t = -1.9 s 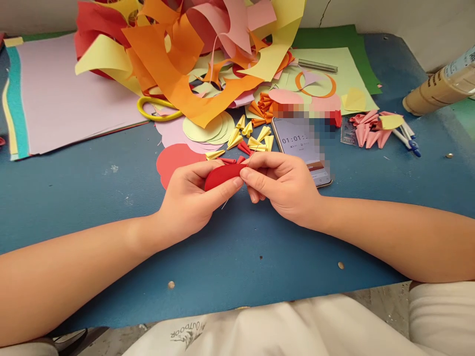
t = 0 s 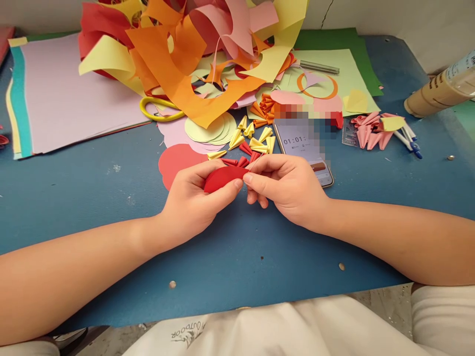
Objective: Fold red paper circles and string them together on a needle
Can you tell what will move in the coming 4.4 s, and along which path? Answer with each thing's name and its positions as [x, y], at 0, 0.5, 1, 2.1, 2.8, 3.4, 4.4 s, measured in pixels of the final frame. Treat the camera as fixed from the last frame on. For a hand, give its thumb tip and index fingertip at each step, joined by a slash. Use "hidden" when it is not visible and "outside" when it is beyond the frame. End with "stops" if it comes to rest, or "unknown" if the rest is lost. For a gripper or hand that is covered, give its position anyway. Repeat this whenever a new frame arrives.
red paper circle: [224, 177] [228, 181] [226, 178] [225, 177] [223, 178] [225, 180] [230, 187]
left hand: [254, 184]/[236, 192] [271, 195]/[239, 199] [261, 189]/[245, 195] [249, 186]/[238, 187] [264, 188]/[239, 190] [260, 187]/[239, 191] [248, 191]/[239, 205]
right hand: [226, 191]/[244, 182] [225, 188]/[258, 180] [226, 192]/[243, 177] [228, 189]/[249, 177] [226, 197]/[245, 179] [226, 189]/[247, 182] [225, 204]/[256, 191]

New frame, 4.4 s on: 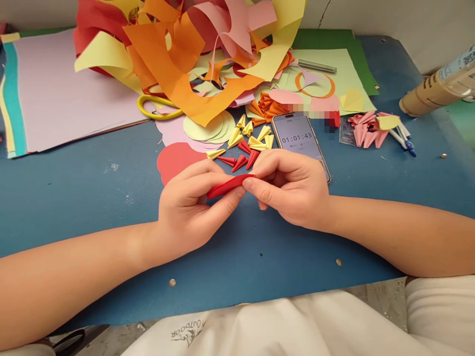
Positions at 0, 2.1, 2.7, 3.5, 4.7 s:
red paper circle: [229, 185] [240, 184] [240, 189] [239, 193] [242, 193]
left hand: [247, 188]/[238, 202] [264, 200]/[249, 195] [262, 199]/[245, 201] [260, 201]/[242, 206] [262, 204]/[236, 213]
right hand: [224, 201]/[254, 188] [256, 190]/[262, 190] [247, 200]/[259, 198] [236, 221]/[257, 197] [245, 215]/[264, 197]

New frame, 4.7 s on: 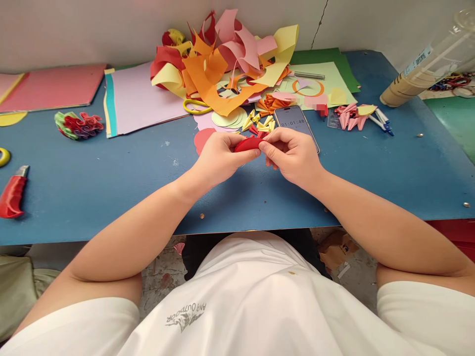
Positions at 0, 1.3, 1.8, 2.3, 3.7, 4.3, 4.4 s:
left hand: [261, 154]/[245, 161] [260, 156]/[251, 159] [264, 157]/[259, 161] [265, 159]/[254, 160] [266, 157]/[257, 158] stops

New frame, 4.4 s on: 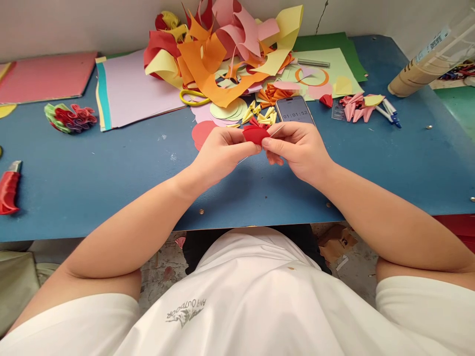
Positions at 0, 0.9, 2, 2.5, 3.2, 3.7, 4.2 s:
right hand: [250, 145]/[261, 145] [248, 142]/[264, 148] [249, 136]/[265, 147] [254, 141]/[265, 143] [253, 142]/[268, 143] [250, 129]/[268, 145] [256, 123]/[267, 141]

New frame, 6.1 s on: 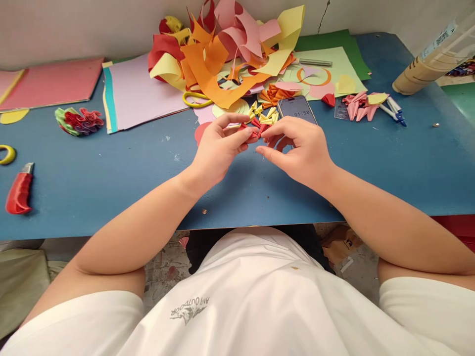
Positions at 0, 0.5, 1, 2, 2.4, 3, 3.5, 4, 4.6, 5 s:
red paper circle: [249, 133] [257, 134] [262, 135] [263, 131] [254, 130] [255, 133] [255, 136] [253, 133] [254, 135] [256, 137]
thin metal needle: [264, 153] [266, 149] hidden hidden [268, 147] [260, 160] [260, 156] [255, 158] [251, 163] [250, 164]
left hand: [259, 132]/[245, 122] [256, 139]/[258, 125] [271, 149]/[265, 126] [267, 146]/[261, 124] [260, 138]/[251, 138] [271, 141]/[257, 141] [276, 143]/[260, 144] [279, 140]/[262, 139] [284, 147]/[264, 143] [277, 147]/[263, 146]
right hand: [256, 151]/[258, 147] [262, 137]/[262, 145] [263, 138]/[267, 145] [258, 137]/[264, 143] [258, 138]/[275, 123] [246, 156]/[274, 139] [245, 160]/[274, 139] [258, 139]/[262, 138] [259, 143]/[269, 146] [260, 140]/[268, 143]

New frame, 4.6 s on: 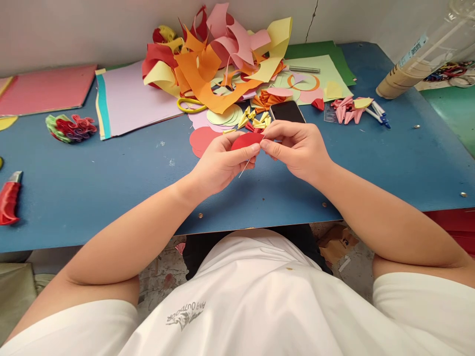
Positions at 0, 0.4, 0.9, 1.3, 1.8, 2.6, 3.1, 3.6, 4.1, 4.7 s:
red paper circle: [246, 140] [249, 142] [247, 141] [250, 142] [249, 142] [251, 148] [253, 151] [250, 144] stops
thin metal needle: [245, 167] [244, 168] [245, 169] [248, 168] [251, 168] [252, 174] [250, 172] [248, 171] [251, 169] [248, 176]
left hand: [275, 151]/[257, 147] [269, 151]/[256, 150] [270, 152]/[256, 151] [265, 152]/[252, 156] [276, 158]/[260, 153] [280, 167]/[261, 162] [285, 167]/[260, 162] [277, 163]/[260, 155] [277, 157]/[260, 154] [276, 157]/[261, 154]
right hand: [252, 147]/[261, 150] [253, 145]/[261, 147] [252, 145]/[257, 149] [255, 142]/[259, 149] [254, 146]/[259, 150] [252, 160]/[265, 159] [259, 155]/[270, 160] [255, 148]/[266, 153] stops

